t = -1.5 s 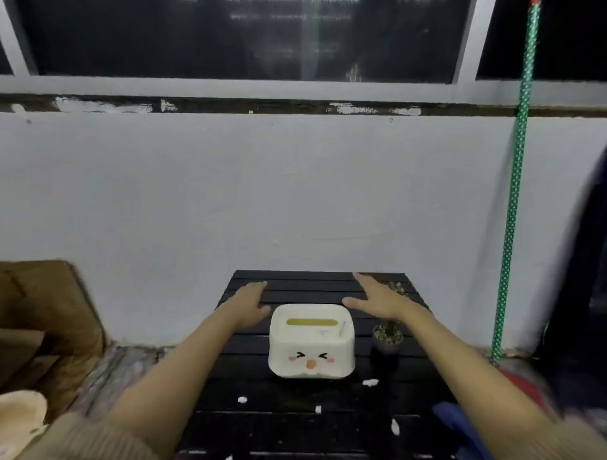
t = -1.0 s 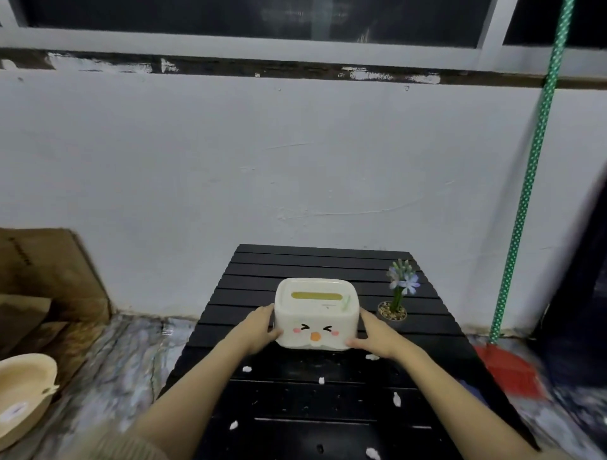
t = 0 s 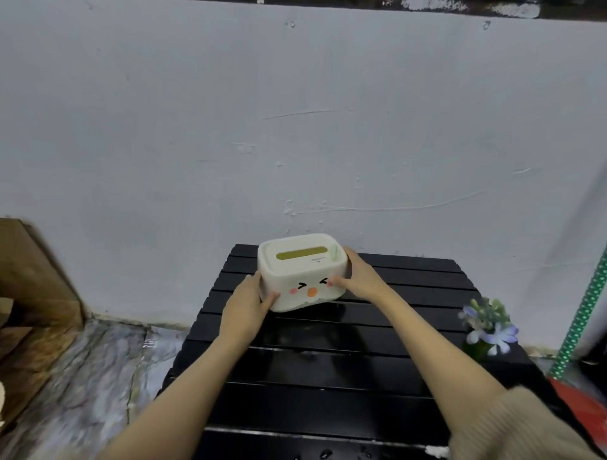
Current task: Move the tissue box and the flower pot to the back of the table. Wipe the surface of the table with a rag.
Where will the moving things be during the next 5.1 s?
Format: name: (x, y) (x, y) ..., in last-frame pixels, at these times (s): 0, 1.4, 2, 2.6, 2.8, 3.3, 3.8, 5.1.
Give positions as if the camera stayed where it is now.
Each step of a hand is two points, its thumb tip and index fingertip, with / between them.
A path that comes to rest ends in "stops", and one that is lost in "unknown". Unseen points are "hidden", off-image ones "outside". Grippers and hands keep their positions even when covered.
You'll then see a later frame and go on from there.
small gray pot with blue flowers: (479, 347) (479, 347) (455, 366) (394, 293) (383, 294) (387, 297) stops
left hand: (278, 289)/(268, 274) (298, 371)/(287, 336) (298, 371)/(285, 336) (297, 369)/(284, 335) (296, 369)/(284, 334) (298, 372)/(281, 334) (276, 437)/(257, 378) outside
right hand: (328, 281)/(330, 249) (472, 421)/(492, 364) (433, 392)/(453, 356) (377, 314)/(396, 289) (368, 313)/(387, 288) (399, 355)/(423, 308) outside/(597, 440) outside

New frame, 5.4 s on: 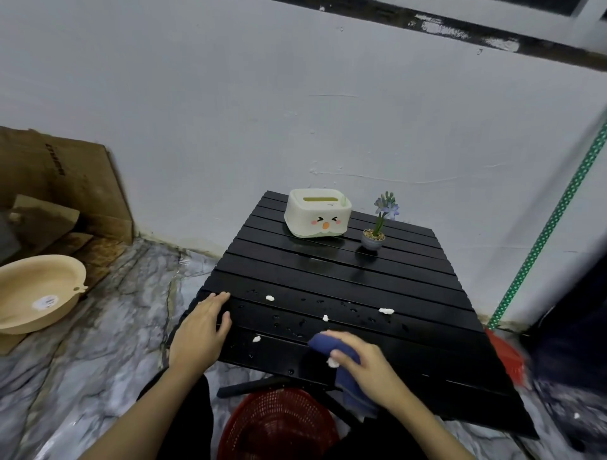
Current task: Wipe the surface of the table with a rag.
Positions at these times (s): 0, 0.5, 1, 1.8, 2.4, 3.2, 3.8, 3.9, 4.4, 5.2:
blue rag: (340, 361) (317, 397) (351, 321) (335, 347) (302, 371) (373, 315) (275, 313) (277, 324) (308, 328) (336, 349)
white paper scrap: (269, 298) (269, 298) (269, 298) (269, 298) (269, 298) (269, 298) (269, 328) (269, 334) (268, 367) hidden
white paper scrap: (325, 318) (325, 318) (325, 318) (281, 416) outside hidden hidden hidden hidden hidden
white paper scrap: (386, 311) (386, 311) (386, 311) (386, 311) (386, 311) (365, 309) (326, 356) (317, 367) (263, 431) hidden
white paper scrap: (333, 362) (304, 410) (276, 455) stops
white paper scrap: (256, 339) (256, 339) (256, 339) (256, 339) (256, 339) (256, 339) (256, 339) (256, 339) (261, 365) hidden
right hand: (328, 352)/(320, 334) (305, 388)/(292, 359) (347, 310)/(346, 296) (322, 335)/(310, 323) (291, 362)/(282, 338) (370, 300)/(370, 290) (260, 300)/(252, 291) (257, 311)/(247, 302) (291, 311)/(277, 302) (318, 334)/(306, 325)

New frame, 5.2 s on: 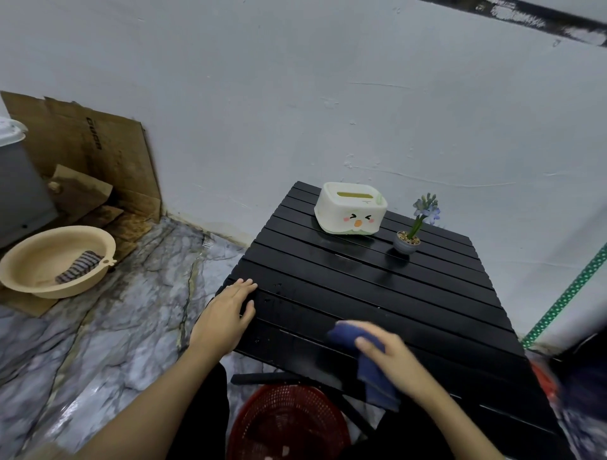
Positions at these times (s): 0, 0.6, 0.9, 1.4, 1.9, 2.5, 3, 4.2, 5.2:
blue rag: (362, 356) (339, 303) (313, 326) (442, 334) (296, 335) (337, 280) (357, 323) (355, 274) (348, 285)
right hand: (350, 341)/(336, 330) (335, 294)/(338, 278) (309, 317)/(306, 298) (443, 329)/(447, 317) (295, 328)/(290, 307) (339, 273)/(339, 264) (358, 319)/(355, 300) (356, 266)/(358, 258) (350, 276)/(353, 266)

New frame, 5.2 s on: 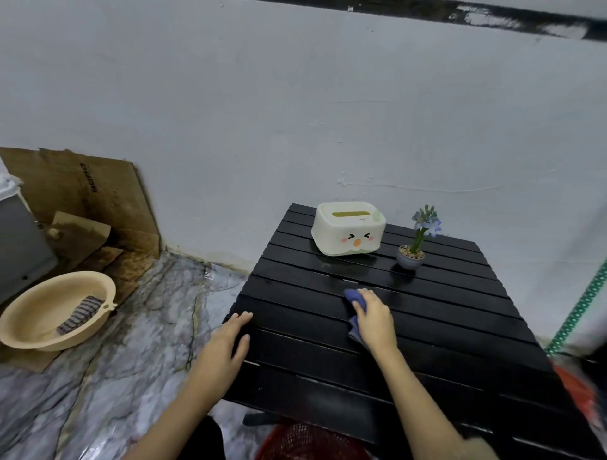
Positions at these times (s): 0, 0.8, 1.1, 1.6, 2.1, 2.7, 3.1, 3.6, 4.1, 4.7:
blue rag: (354, 311) (387, 344) (246, 333) (357, 322) (269, 314) (242, 285) (344, 313) (288, 299) (478, 365) (365, 364)
left hand: (248, 333)/(253, 308) (233, 325)/(238, 302) (238, 328)/(241, 306) (244, 342)/(253, 310) (246, 340)/(254, 311) (245, 340)/(253, 311) (244, 341)/(253, 312) (244, 342)/(252, 314) stops
right hand: (355, 301)/(356, 290) (389, 337)/(392, 321) (249, 328)/(247, 305) (357, 316)/(361, 298) (268, 307)/(261, 288) (245, 282)/(243, 271) (346, 305)/(345, 288) (286, 292)/(291, 276) (475, 362)/(478, 345) (361, 355)/(355, 331)

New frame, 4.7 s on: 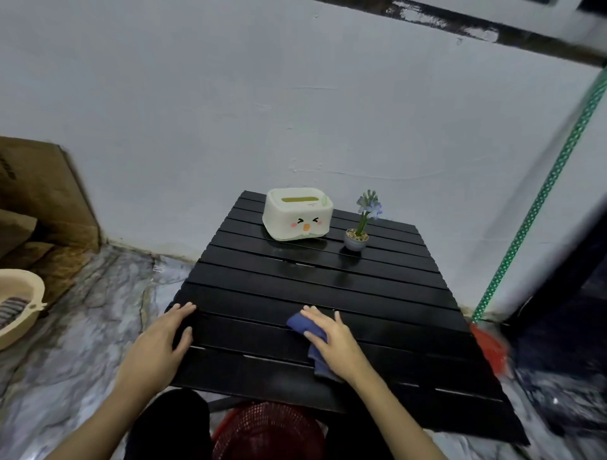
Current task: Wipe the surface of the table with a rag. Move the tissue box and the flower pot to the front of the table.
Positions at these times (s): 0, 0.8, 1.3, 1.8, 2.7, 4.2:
blue rag: (310, 339) (222, 272) (303, 283) (389, 336) (472, 379) hidden
left hand: (189, 328)/(195, 304) (190, 326)/(196, 300) (189, 324)/(196, 302) (189, 326)/(194, 303) (192, 331)/(199, 306) (293, 234)/(283, 211)
right hand: (306, 331)/(302, 309) (224, 267)/(224, 253) (304, 275)/(307, 263) (390, 331)/(396, 314) (466, 383)/(471, 362) (321, 241)/(330, 216)

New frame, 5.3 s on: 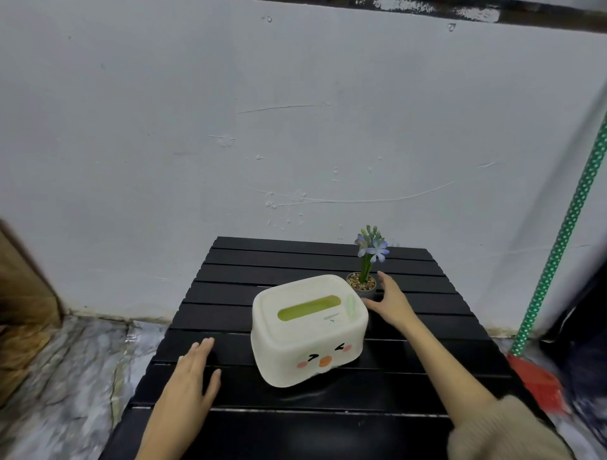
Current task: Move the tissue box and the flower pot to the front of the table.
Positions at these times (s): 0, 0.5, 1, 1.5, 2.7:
white tissue box with a cartoon face: (309, 329) (309, 329) (309, 329) (309, 329) (323, 330)
small gray pot with blue flowers: (362, 281) (372, 285) (415, 326) stops
left hand: (218, 371)/(211, 334) (219, 366)/(212, 333) (219, 368)/(211, 336) (220, 369)/(215, 334) (293, 356)/(267, 306)
right hand: (356, 300)/(376, 271) (356, 302)/(377, 277) (396, 349)/(416, 315) (417, 384)/(442, 333) (361, 365)/(378, 316)

